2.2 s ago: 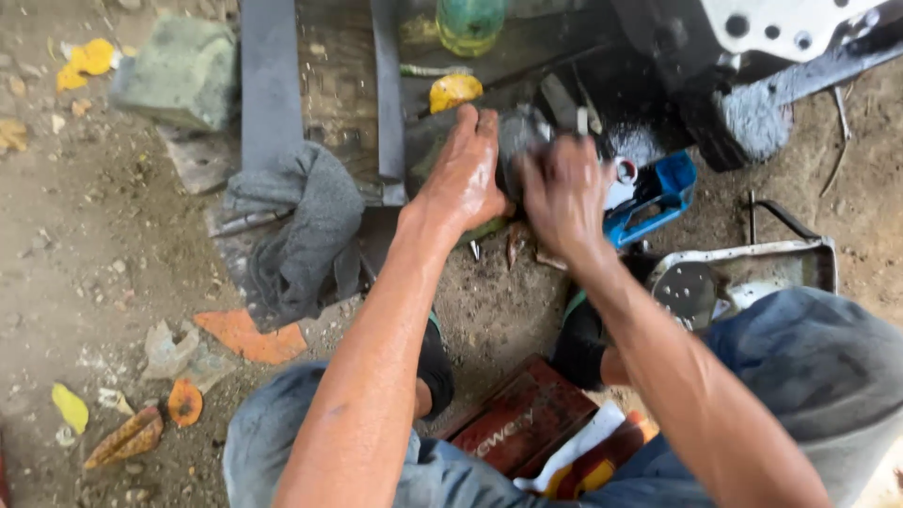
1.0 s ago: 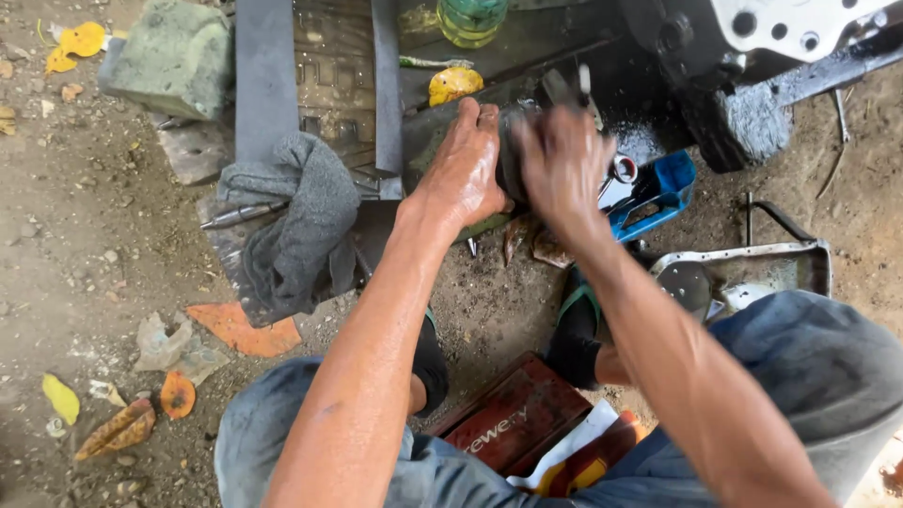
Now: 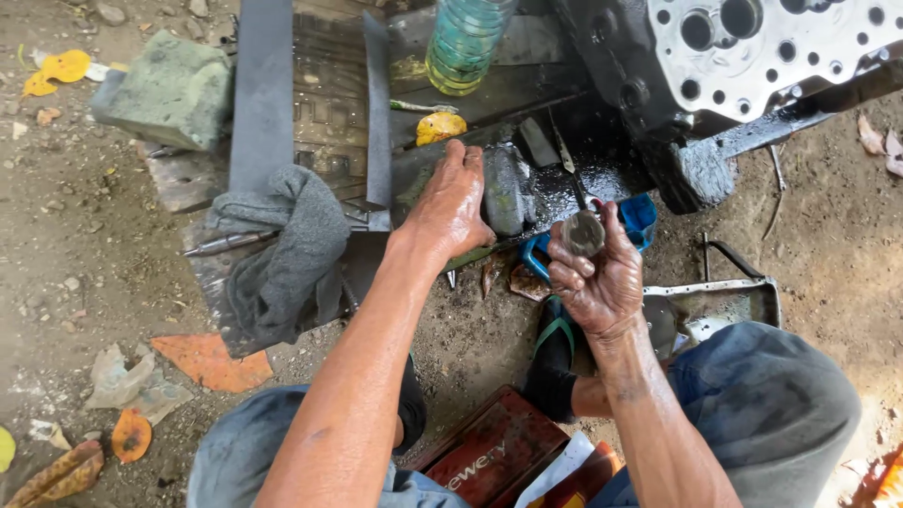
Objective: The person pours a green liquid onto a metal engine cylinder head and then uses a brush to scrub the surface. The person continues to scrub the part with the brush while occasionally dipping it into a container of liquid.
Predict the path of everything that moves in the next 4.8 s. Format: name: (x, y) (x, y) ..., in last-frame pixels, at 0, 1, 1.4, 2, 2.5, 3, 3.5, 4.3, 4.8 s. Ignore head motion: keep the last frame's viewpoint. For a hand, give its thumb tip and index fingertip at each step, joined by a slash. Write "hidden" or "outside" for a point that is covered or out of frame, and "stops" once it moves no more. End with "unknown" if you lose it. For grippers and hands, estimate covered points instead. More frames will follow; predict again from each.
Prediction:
metal engine valve: (584, 231) (528, 217) (527, 211) (523, 142) (596, 95) (685, 331) (648, 317) (720, 240) (520, 148)
left hand: (490, 243)/(469, 155) (474, 232)/(465, 156) (468, 223)/(466, 156) (481, 236)/(469, 157) (476, 236)/(467, 147) (462, 243)/(447, 147) (455, 244)/(451, 154) (481, 243)/(459, 143) (481, 235)/(461, 143)
right hand: (615, 210)/(602, 234) (489, 211)/(504, 214) (488, 205)/(498, 206) (489, 161)/(500, 165) (584, 141)/(588, 143) (673, 324)/(665, 332) (642, 326)/(642, 327) (679, 248)/(680, 240) (498, 170)/(500, 162)

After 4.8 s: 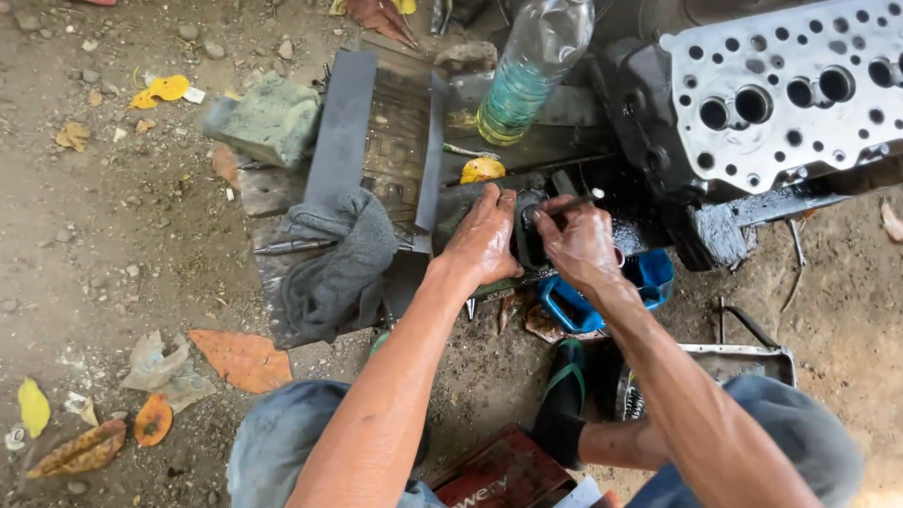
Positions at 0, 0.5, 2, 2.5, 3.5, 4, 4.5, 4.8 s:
metal engine valve: (562, 207) (565, 209) (564, 194) (573, 247) (565, 191) (566, 244) (572, 217) (569, 254)
right hand: (540, 224)/(541, 217) (532, 219)/(540, 219) (535, 213)/(542, 214) (538, 244)/(545, 249) (531, 210)/(553, 223) (527, 241)/(545, 250) (532, 228)/(555, 224) (532, 252)/(547, 252)

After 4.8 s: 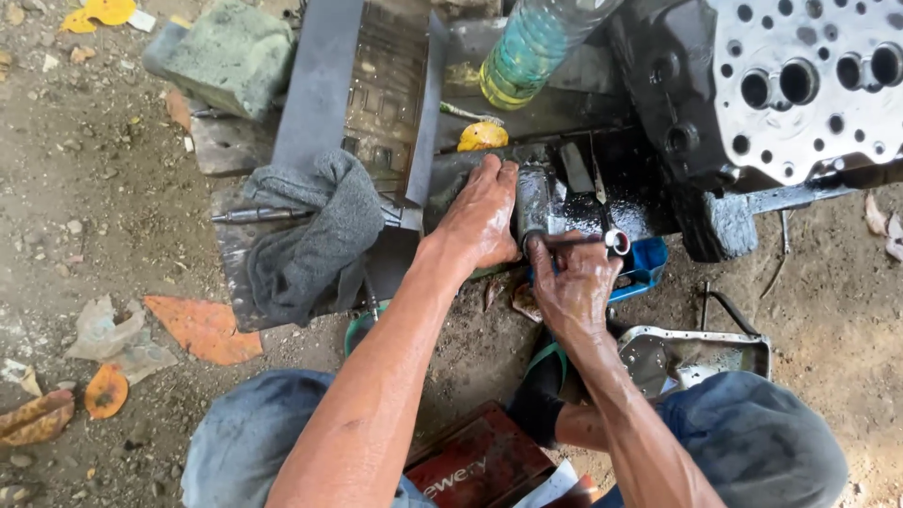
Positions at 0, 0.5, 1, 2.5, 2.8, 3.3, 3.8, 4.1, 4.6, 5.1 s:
metal engine valve: (567, 241) (574, 183) (569, 162) (566, 165) (567, 232) (567, 160) (567, 181) (569, 163) (565, 180) (568, 219)
left hand: (512, 258)/(506, 169) (511, 260)/(513, 168) (512, 257)/(508, 167) (505, 256)/(504, 169) (503, 251)/(499, 165) (509, 257)/(506, 169) (509, 253)/(502, 164) (510, 258)/(506, 169) (508, 255)/(503, 166) (498, 240)/(504, 167)
right hand: (527, 234)/(543, 236) (533, 199)/(551, 208) (536, 176)/(543, 191) (527, 191)/(550, 205) (523, 218)/(537, 231) (527, 185)/(552, 199) (532, 188)/(544, 201) (531, 182)/(546, 189) (526, 187)/(540, 197) (528, 211)/(545, 223)

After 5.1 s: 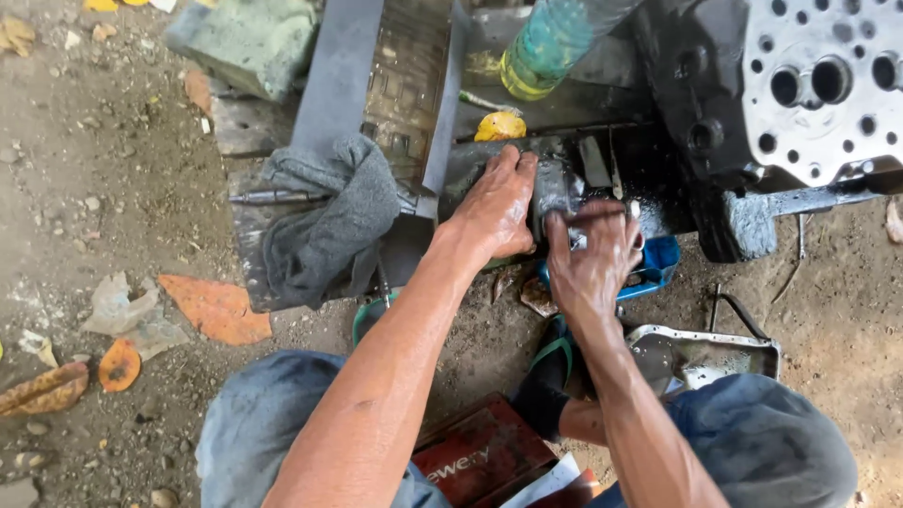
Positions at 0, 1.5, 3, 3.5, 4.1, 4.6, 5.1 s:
metal engine valve: (590, 216) (586, 168) (583, 169) (581, 169) (581, 234) (571, 171) (581, 200)
left hand: (517, 236)/(524, 163) (530, 261)/(528, 174) (532, 174)/(528, 193) (529, 179)/(511, 167) (519, 248)/(525, 166) stops
right hand: (548, 208)/(566, 220) (555, 185)/(571, 200) (547, 191)/(560, 197) (544, 184)/(562, 190) (535, 228)/(548, 232) (539, 187)/(555, 202) (549, 201)/(560, 204)

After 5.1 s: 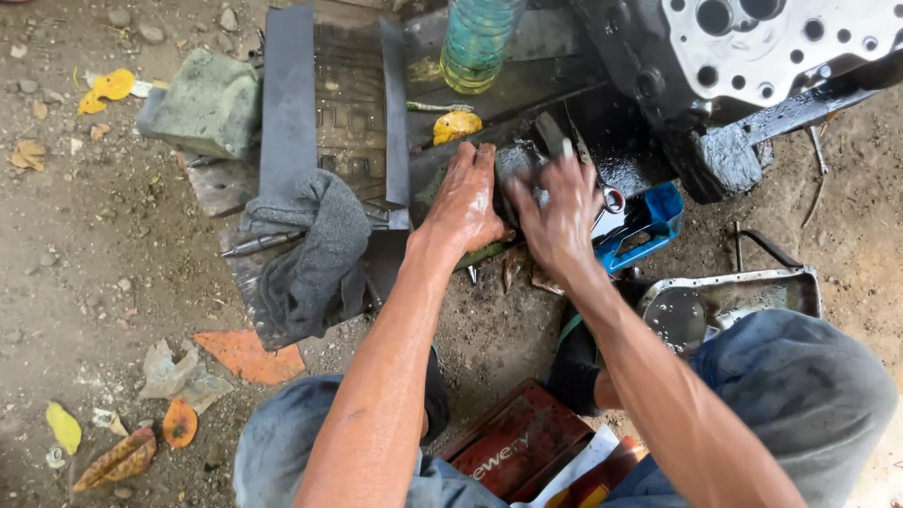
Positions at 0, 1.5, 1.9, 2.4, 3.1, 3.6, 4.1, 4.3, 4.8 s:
metal engine valve: (545, 168) (543, 142) (554, 200) (552, 141) (556, 200) (546, 132) (547, 139) (555, 197) (539, 176)
right hand: (513, 178)/(527, 177) (509, 182)/(525, 142) (508, 199)/(524, 198) (515, 171)/(540, 176) (508, 202)/(525, 199) (512, 164)/(529, 161) (506, 161)/(529, 166) (513, 199)/(530, 197) (505, 197)/(516, 179)

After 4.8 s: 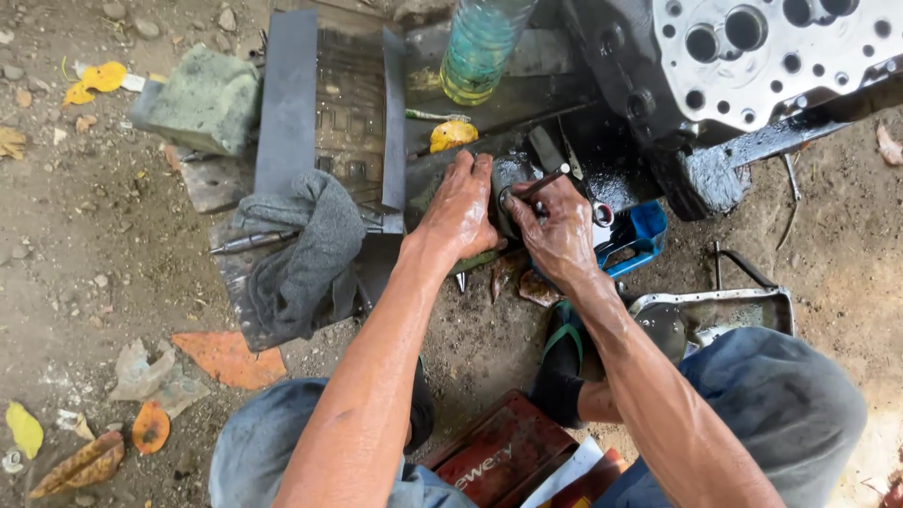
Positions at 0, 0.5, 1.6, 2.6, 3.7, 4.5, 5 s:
metal engine valve: (538, 185) (537, 164) (540, 135) (551, 213) (554, 217) (556, 224) (548, 188)
left hand: (482, 227)/(482, 156) (499, 241)/(489, 160) (504, 242)/(486, 160) (501, 243)/(482, 156) (491, 229)/(485, 153) (493, 239)/(490, 160) (503, 175)/(497, 186)
right hand: (503, 204)/(515, 186) (502, 177)/(517, 180) (513, 165)/(523, 167) (514, 210)/(526, 210) (518, 211)/(532, 213) (525, 215)/(533, 220) (523, 195)/(525, 201)

